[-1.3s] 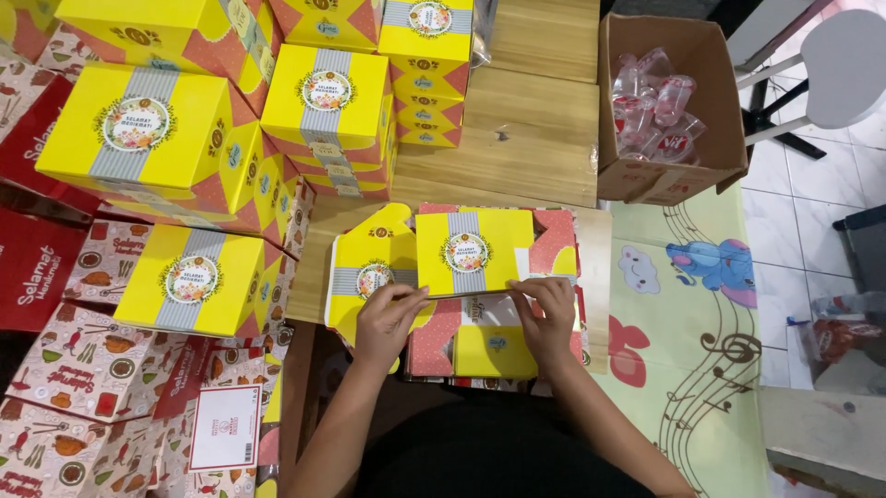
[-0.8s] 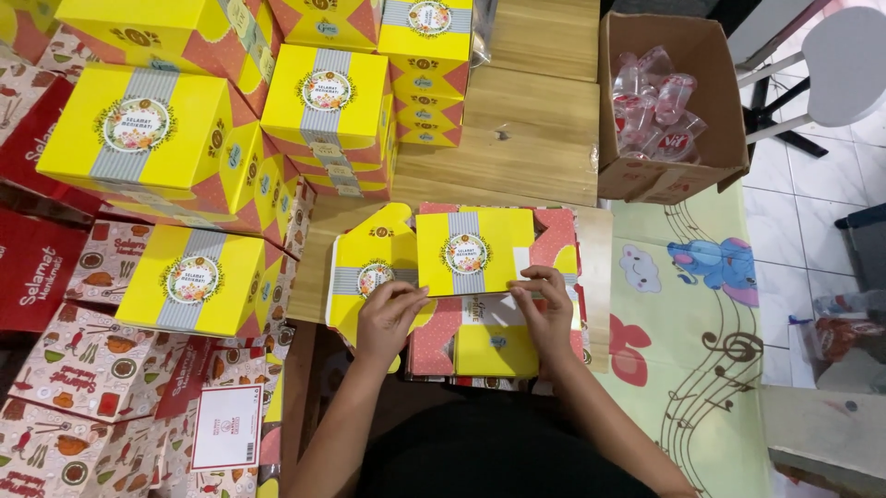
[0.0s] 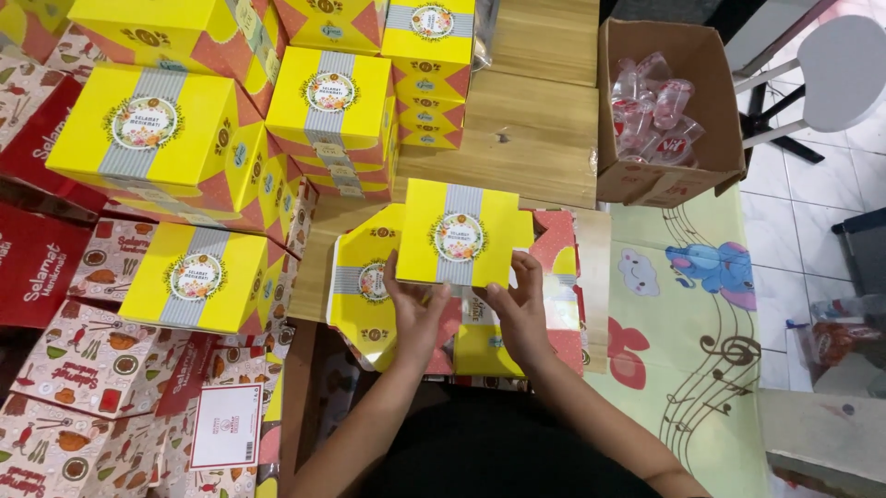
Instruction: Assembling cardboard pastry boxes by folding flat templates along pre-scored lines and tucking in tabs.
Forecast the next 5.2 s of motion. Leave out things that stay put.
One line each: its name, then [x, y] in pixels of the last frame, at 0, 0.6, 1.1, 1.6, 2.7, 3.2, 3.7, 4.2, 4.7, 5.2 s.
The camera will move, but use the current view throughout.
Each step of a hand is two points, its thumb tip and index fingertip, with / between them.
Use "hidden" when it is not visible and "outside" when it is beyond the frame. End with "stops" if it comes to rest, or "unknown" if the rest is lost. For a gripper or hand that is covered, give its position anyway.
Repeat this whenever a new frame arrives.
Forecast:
assembled yellow pastry box: [458, 237] [335, 74] [318, 63] [319, 54] [315, 65] stops
flat yellow and pink box template: [460, 297] [460, 297] [460, 297] [460, 297] [460, 297] [460, 297] [460, 297] [464, 273] [458, 274] [451, 276]
left hand: [449, 284]/[398, 257] [337, 118]/[255, 129] [397, 122]/[299, 81] [377, 116]/[334, 64] [399, 189]/[369, 142] [321, 105]/[317, 74] [467, 269]/[464, 232] [484, 291]/[474, 254] stops
right hand: [487, 287]/[508, 254] [470, 282]/[470, 262] [471, 288]/[463, 273] [472, 290]/[462, 279] [549, 282]/[567, 252] [549, 282]/[578, 250] [555, 273]/[576, 249] [556, 264]/[574, 241] [563, 263]/[573, 244] [562, 262]/[562, 241]

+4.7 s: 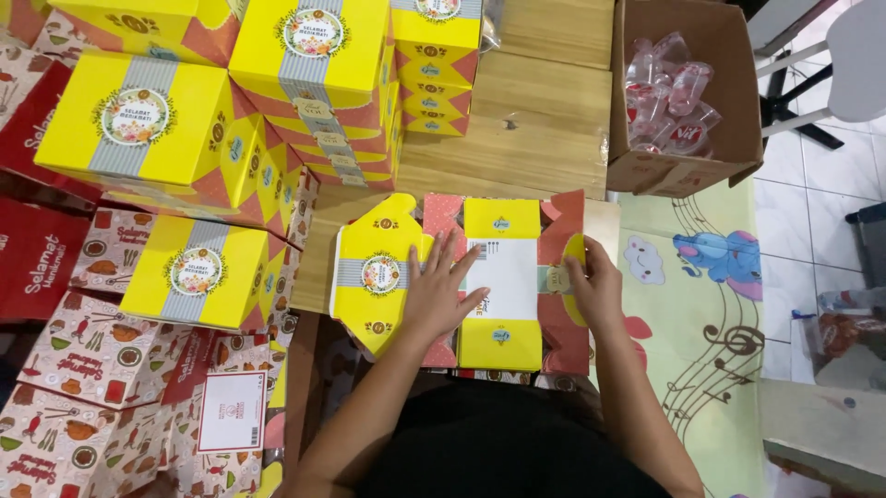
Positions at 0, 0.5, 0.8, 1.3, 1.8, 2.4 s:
flat yellow and pink box template: [461, 278] [459, 277] [461, 276] [483, 287] [507, 263] [486, 265]
left hand: [486, 285]/[478, 250] [486, 284]/[476, 248] [479, 279]/[475, 249] [359, 255]/[336, 234] [300, 276]/[293, 270] [431, 296]/[429, 268]
right hand: [569, 258]/[579, 239] [569, 257]/[568, 236] [561, 272]/[573, 235] [604, 281]/[621, 241] [678, 279]/[697, 276] [592, 278]/[600, 257]

